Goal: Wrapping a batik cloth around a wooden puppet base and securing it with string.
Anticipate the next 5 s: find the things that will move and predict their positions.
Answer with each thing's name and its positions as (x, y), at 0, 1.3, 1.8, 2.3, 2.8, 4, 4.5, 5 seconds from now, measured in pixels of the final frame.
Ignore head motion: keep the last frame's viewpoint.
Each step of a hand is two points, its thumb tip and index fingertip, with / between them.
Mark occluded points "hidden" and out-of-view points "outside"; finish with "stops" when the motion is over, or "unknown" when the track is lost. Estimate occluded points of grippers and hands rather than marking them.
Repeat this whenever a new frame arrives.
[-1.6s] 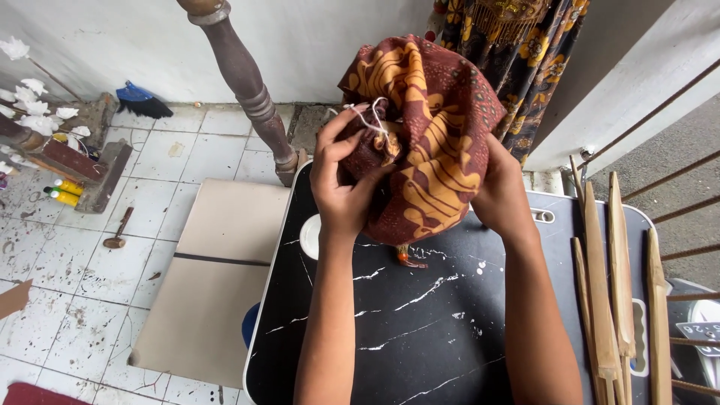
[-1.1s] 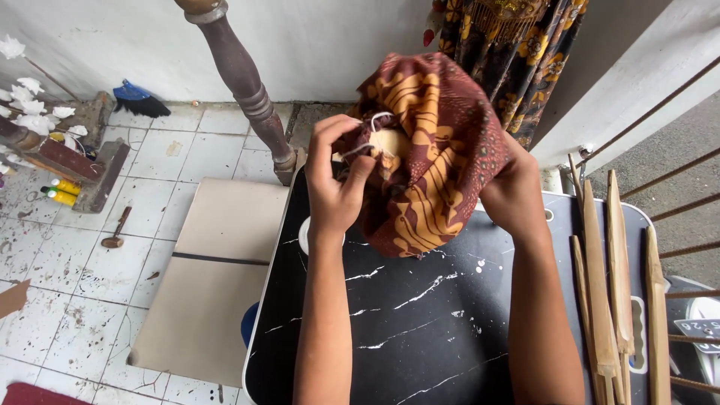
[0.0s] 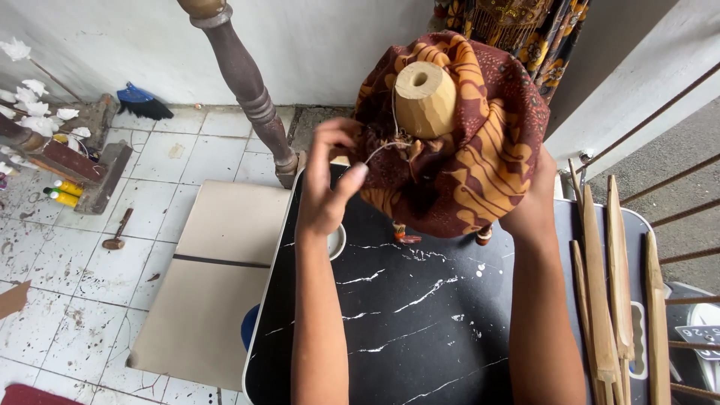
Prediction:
wooden puppet with batik cloth skirt: (448, 135) (410, 190) (433, 196) (431, 185) (454, 194) (419, 185) (393, 197) (429, 198)
white string: (388, 141) (369, 178) (387, 200) (479, 161) hidden hidden (431, 177) (453, 204)
left hand: (364, 166)/(354, 144) (413, 182)/(376, 117) (435, 211)/(412, 132) (460, 212)/(458, 163) (455, 192)/(448, 167) (442, 186)/(444, 196) (390, 185)/(406, 189) (402, 197)/(413, 199)
right hand: (453, 164)/(462, 138) (454, 261)/(431, 240) (578, 204)/(578, 139) (484, 228)/(508, 150) (483, 235)/(547, 118) (439, 204)/(478, 164) (432, 247)/(432, 200) (463, 220)/(461, 224)

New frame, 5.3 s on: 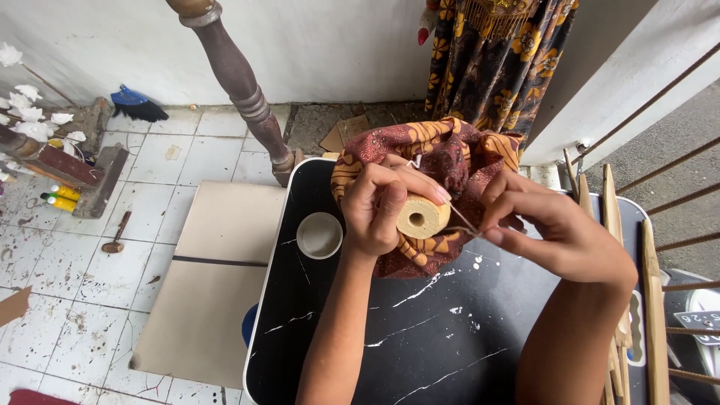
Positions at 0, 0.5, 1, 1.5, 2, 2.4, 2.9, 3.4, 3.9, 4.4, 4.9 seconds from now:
wooden puppet with batik cloth skirt: (430, 191) (427, 196) (433, 203) (441, 169) (435, 192) (447, 220) (432, 212) (424, 216) (424, 216) (433, 209) (440, 203)
white string: (464, 220) (468, 200) (443, 211) (424, 219) (408, 227) (403, 237) (396, 214) (397, 222) (428, 245) (422, 225) (423, 214)
left hand: (398, 186)/(407, 192) (413, 179)/(417, 191) (431, 195)/(425, 211) (412, 203)/(405, 217) (387, 223)/(376, 232) (365, 216)/(349, 230) (362, 181)/(348, 196) (318, 171)/(316, 186) (354, 170)/(336, 153) (402, 228)/(407, 201) (401, 253)/(405, 208)
right hand: (490, 237)/(487, 243) (502, 186)/(502, 192) (428, 246)/(423, 189) (430, 224)/(416, 205) (436, 246)/(430, 215) (454, 246)/(448, 237) (455, 227)/(454, 221) (497, 212)/(467, 185) (513, 213)/(512, 185) (430, 241)/(441, 205) (444, 222)/(450, 198)

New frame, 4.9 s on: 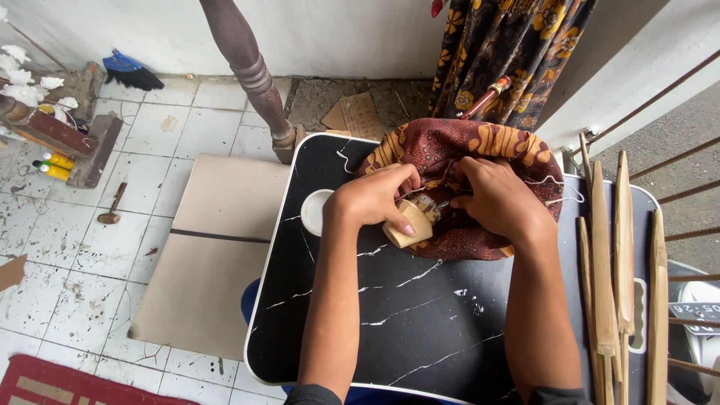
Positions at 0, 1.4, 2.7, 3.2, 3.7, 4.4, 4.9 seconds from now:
wooden puppet with batik cloth skirt: (452, 186) (482, 201) (482, 206) (480, 203) (488, 208) (487, 216) (487, 216)
white string: (433, 197) (459, 219) (453, 225) (454, 225) (488, 220) (488, 234) (482, 241)
left hand: (408, 236)/(414, 190) (445, 212)/(426, 228) (454, 196)/(451, 182) (428, 233)/(419, 228) (484, 214)/(469, 234) (469, 200)/(446, 211) (445, 175)/(438, 193)
right hand: (453, 205)/(462, 181) (479, 218)/(475, 206) (511, 230)/(515, 229) (475, 249)/(483, 244) (495, 217)/(507, 229) (556, 219)/(557, 240) (584, 185)/(579, 199)

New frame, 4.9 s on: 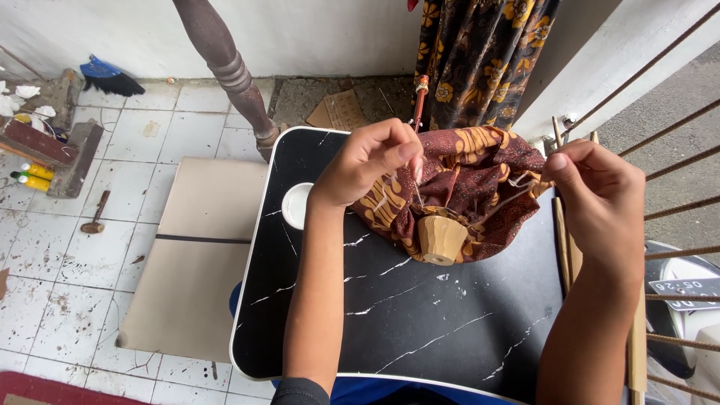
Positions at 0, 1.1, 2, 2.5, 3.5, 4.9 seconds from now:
wooden puppet with batik cloth skirt: (456, 191) (458, 188) (467, 189) (460, 192) (460, 192) (452, 174)
white string: (456, 216) (444, 211) (470, 197) (441, 208) (437, 217) (450, 198)
left hand: (414, 150)/(410, 170) (416, 225)/(416, 208) (457, 176)/(451, 197) (438, 170)/(410, 178) (400, 171)/(392, 179) (423, 226)/(427, 198)
right hand: (551, 158)/(548, 172) (467, 220)/(474, 219) (485, 189)/(490, 211) (468, 213)/(496, 226) (505, 207)/(503, 219) (467, 192)/(455, 152)

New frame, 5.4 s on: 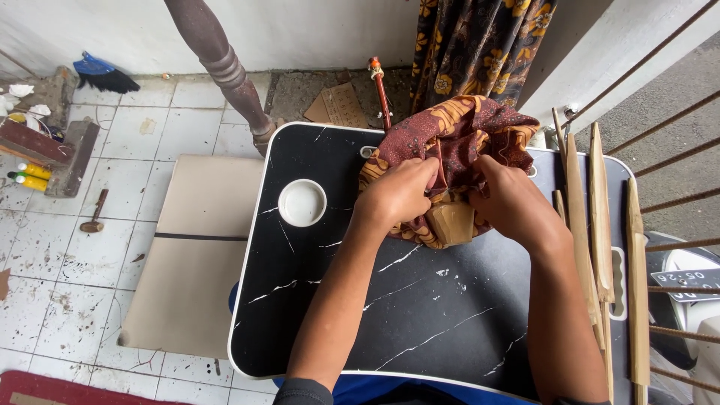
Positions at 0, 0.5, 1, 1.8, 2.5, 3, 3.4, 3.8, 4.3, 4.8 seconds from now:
wooden puppet with batik cloth skirt: (452, 169) (459, 185) (463, 176) (464, 162) (463, 164) (463, 164) (465, 165) (468, 165) (472, 178) (472, 174)
white string: (452, 190) (450, 220) (454, 199) (475, 190) (470, 192) (465, 197) (469, 195) (489, 185) (457, 213) (465, 203)
left hand: (420, 204)/(425, 191) (426, 225)/(421, 205) (446, 253)/(441, 190) (470, 218)/(454, 175) (456, 236)/(443, 186) (442, 202)/(429, 211) (465, 208)/(443, 216) (485, 181)/(461, 208) (447, 189)/(414, 195) (437, 205)/(433, 189)
right hand: (473, 197)/(480, 179) (485, 222)/(492, 229) (476, 197)/(464, 201) (476, 200)/(488, 186) (499, 194)/(499, 210) (493, 198)/(484, 213) (499, 188)/(479, 196) (498, 166)/(502, 193) (495, 197)/(509, 213) (488, 190)/(486, 202)

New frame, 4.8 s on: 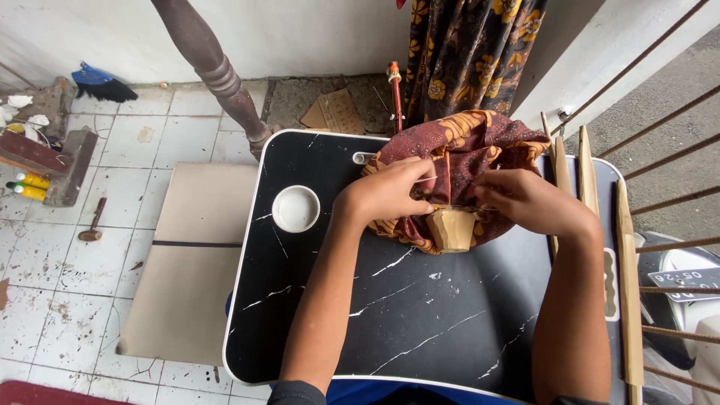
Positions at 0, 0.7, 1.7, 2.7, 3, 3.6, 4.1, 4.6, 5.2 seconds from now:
white string: (456, 206) (452, 205) (452, 206) (454, 209) (455, 207) (459, 208) (482, 199) (468, 211) (457, 207)
left hand: (428, 208)/(423, 193) (438, 252)/(435, 193) (426, 198)/(414, 218) (448, 192)/(420, 196) (429, 175)/(433, 191) (417, 201)/(420, 210) (475, 202)/(459, 214) (460, 191)/(432, 196) (441, 174)/(427, 195)
right hand: (477, 193)/(477, 205) (463, 246)/(469, 200) (480, 219)/(478, 205) (488, 213)/(494, 219) (501, 195)/(504, 205) (497, 219)/(492, 208) (488, 199)/(508, 208) (485, 212)/(498, 224) (492, 197)/(478, 210)

